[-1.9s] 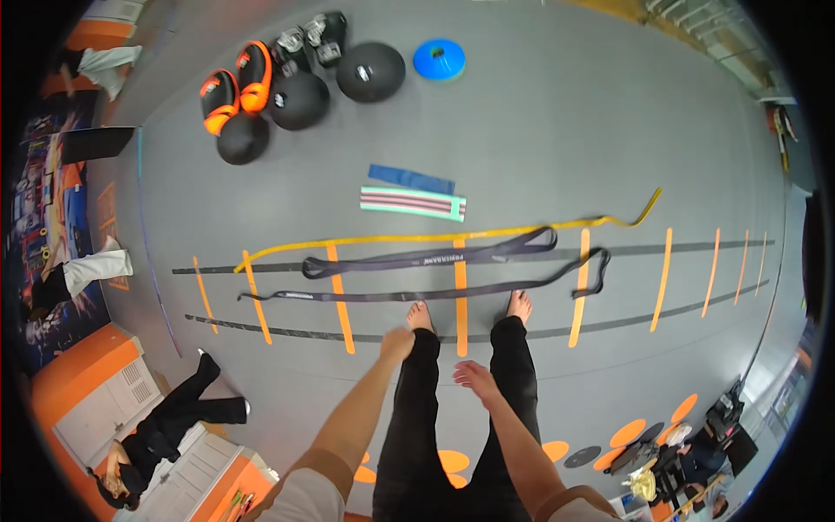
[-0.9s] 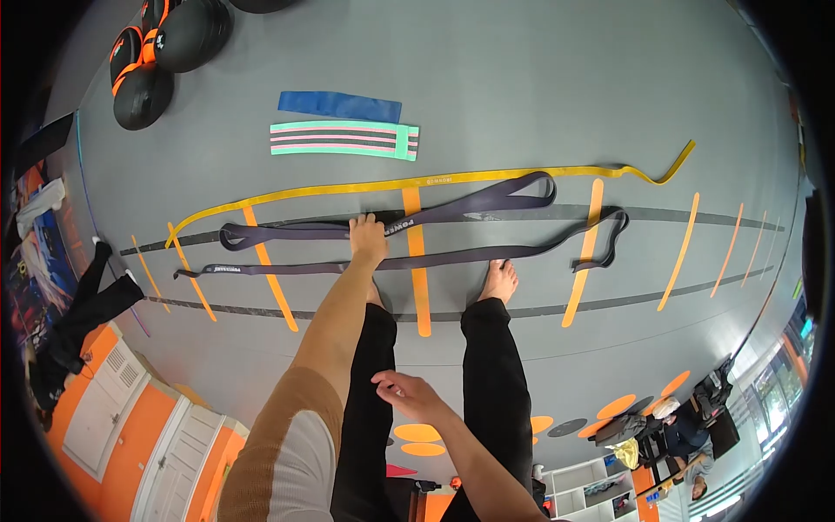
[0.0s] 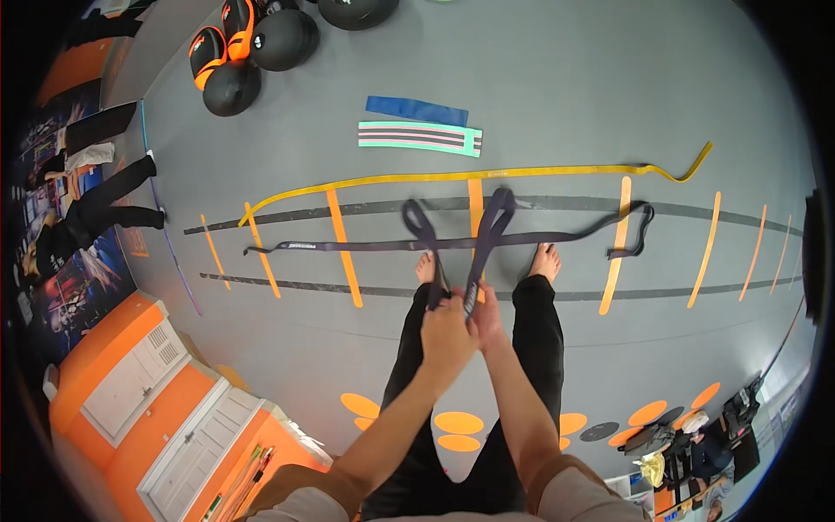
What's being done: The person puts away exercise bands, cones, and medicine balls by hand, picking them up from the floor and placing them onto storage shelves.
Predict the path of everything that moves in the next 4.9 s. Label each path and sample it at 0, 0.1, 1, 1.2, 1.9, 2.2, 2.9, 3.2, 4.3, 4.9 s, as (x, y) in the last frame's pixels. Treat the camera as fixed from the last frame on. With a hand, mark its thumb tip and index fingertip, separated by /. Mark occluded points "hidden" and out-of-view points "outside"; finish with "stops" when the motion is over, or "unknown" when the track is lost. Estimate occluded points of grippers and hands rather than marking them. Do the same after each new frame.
wide purple resistance band: (463, 268) (465, 292) outside outside hidden hidden hidden outside outside outside
left hand: (469, 319)/(462, 305) (482, 356)/(473, 336) unknown

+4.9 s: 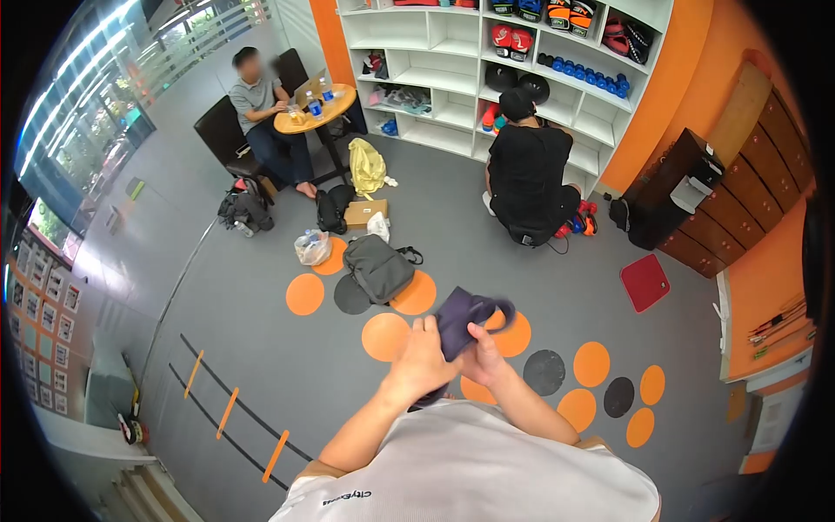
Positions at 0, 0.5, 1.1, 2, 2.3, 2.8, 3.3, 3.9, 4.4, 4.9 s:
wide purple resistance band: (463, 321) (435, 123) (452, 67) (444, 31) (436, 34) (461, 34) (477, 49) (461, 40) (458, 33) (467, 35)
left hand: (455, 353)/(433, 317) (433, 181)/(416, 159) (444, 105)/(443, 101) (443, 50)/(449, 60) (432, 46)/(441, 52) (442, 47)/(449, 52) (442, 55)/(446, 60) (430, 58)/(436, 61) (414, 87)/(416, 91) (417, 96)/(419, 101)
right hand: (469, 323)/(444, 318) (452, 167)/(446, 159) (465, 94)/(460, 94) (452, 42)/(450, 47) (447, 44)/(450, 47) (463, 35)/(466, 36) (479, 48)/(489, 44) (471, 44)/(473, 41) (457, 51)/(456, 44) (472, 48)/(466, 45)

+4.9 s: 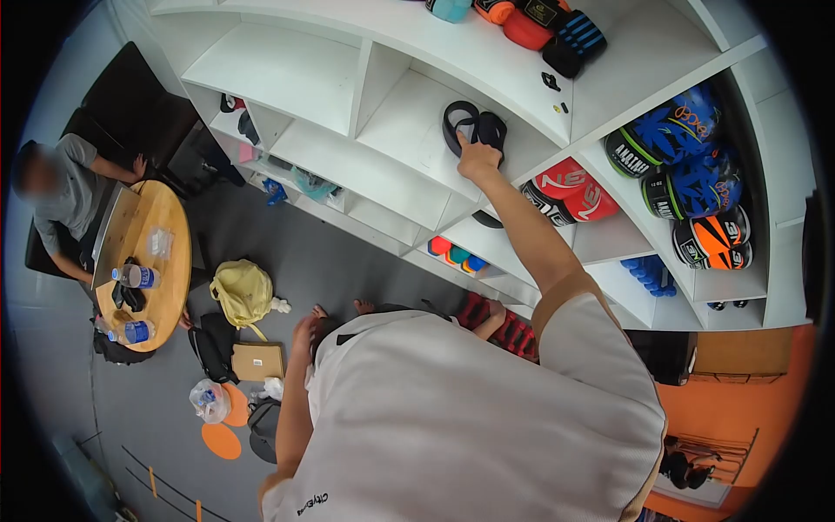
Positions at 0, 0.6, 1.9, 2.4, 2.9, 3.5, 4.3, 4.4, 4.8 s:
wide purple resistance band: (475, 132) (474, 138) (470, 166) hidden hidden hidden hidden hidden hidden
left hand: (312, 316)/(317, 317) (482, 135)/(463, 120) (308, 393)/(306, 392) outside outside outside outside outside outside
right hand: (470, 161)/(457, 133) (437, 283)/(436, 259) (368, 304)/(363, 302) (308, 487)/(307, 487) outside outside outside outside outside

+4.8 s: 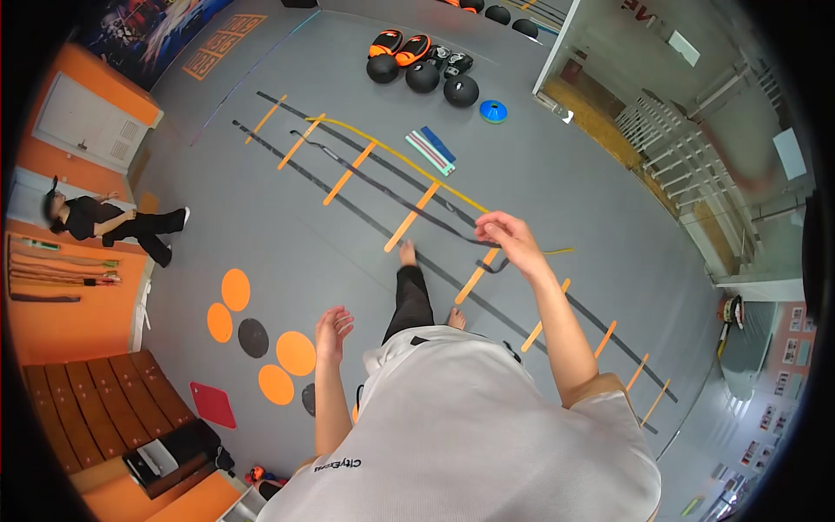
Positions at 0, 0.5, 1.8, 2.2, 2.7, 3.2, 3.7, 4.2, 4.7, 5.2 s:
stack of blue and green disc cones: (493, 111) (493, 111) (493, 111) (493, 111) (493, 110) (500, 84) outside outside (538, 38) (614, 154)
left hand: (334, 311)/(342, 308) (381, 88)/(386, 94) (483, 27)/(485, 31) (504, 78)/(507, 81) (499, 91)/(499, 93) (492, 76)/(489, 78) outside outside (558, 53)/(537, 49) (628, 154)/(626, 175)
right hand: (488, 225)/(479, 223) (507, 133)/(499, 138) (536, 46)/(530, 49) (505, 99)/(504, 103) (489, 110)/(492, 110) (503, 75)/(509, 84) outside outside (539, 16)/(530, 25) (618, 154)/(616, 168)

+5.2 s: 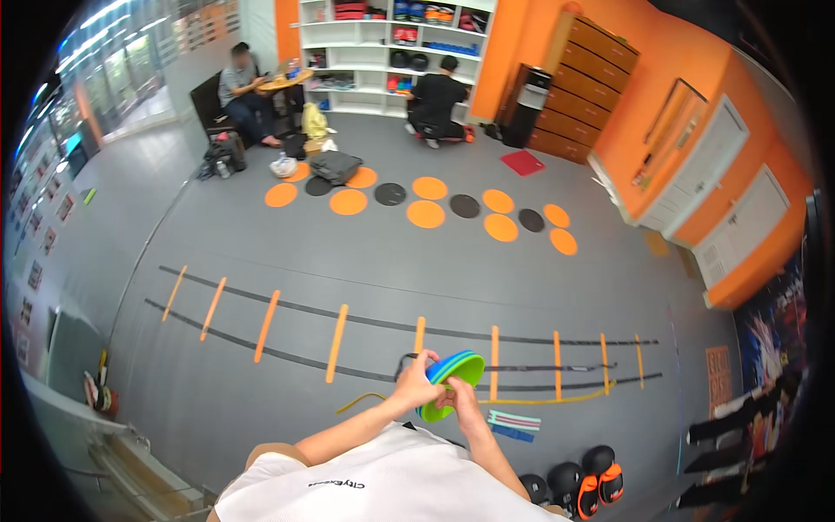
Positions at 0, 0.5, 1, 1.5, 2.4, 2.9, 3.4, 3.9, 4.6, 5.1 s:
stack of blue and green disc cones: (451, 384) (389, 262) (376, 148) (381, 88) (383, 61) (382, 46) (378, 45) (363, 64) (370, 84) (371, 86)
left hand: (443, 385)/(435, 360) (393, 287)/(393, 259) (362, 146)/(360, 152) (350, 89)/(366, 92) (370, 63)/(375, 69) (372, 47)/(376, 51) (372, 46)/(374, 49) (362, 68)/(364, 71) (370, 99)/(369, 100) (370, 98)/(369, 99)
right hand: (451, 380)/(437, 377) (405, 277)/(405, 269) (393, 146)/(387, 153) (404, 86)/(393, 89) (391, 57)/(388, 62) (391, 50)/(389, 52) (387, 46)/(386, 49) (368, 61)/(366, 64) (373, 82)/(374, 84) (375, 87)/(374, 91)

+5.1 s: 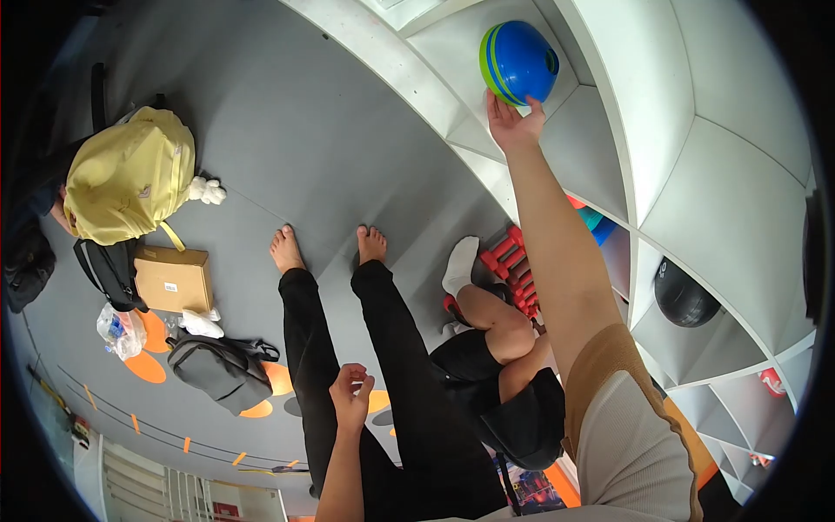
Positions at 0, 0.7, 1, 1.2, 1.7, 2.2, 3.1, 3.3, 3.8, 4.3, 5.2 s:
left hand: (370, 378)/(364, 373) (374, 377)/(369, 373) (374, 375)/(370, 371) (374, 376)/(371, 372) (383, 418)/(380, 415) (342, 514)/(346, 509) (424, 485)/(423, 481) (401, 500)/(398, 495) (361, 505)/(360, 507) outside outside
right hand: (528, 93)/(506, 90) (518, 78)/(507, 88) (456, 156)/(436, 179) (361, 291)/(363, 300) (465, 366)/(462, 368) (506, 445)/(495, 436) (255, 501)/(256, 493) (231, 503)/(235, 501) outside (259, 520)/(260, 516) (308, 521)/(308, 519)

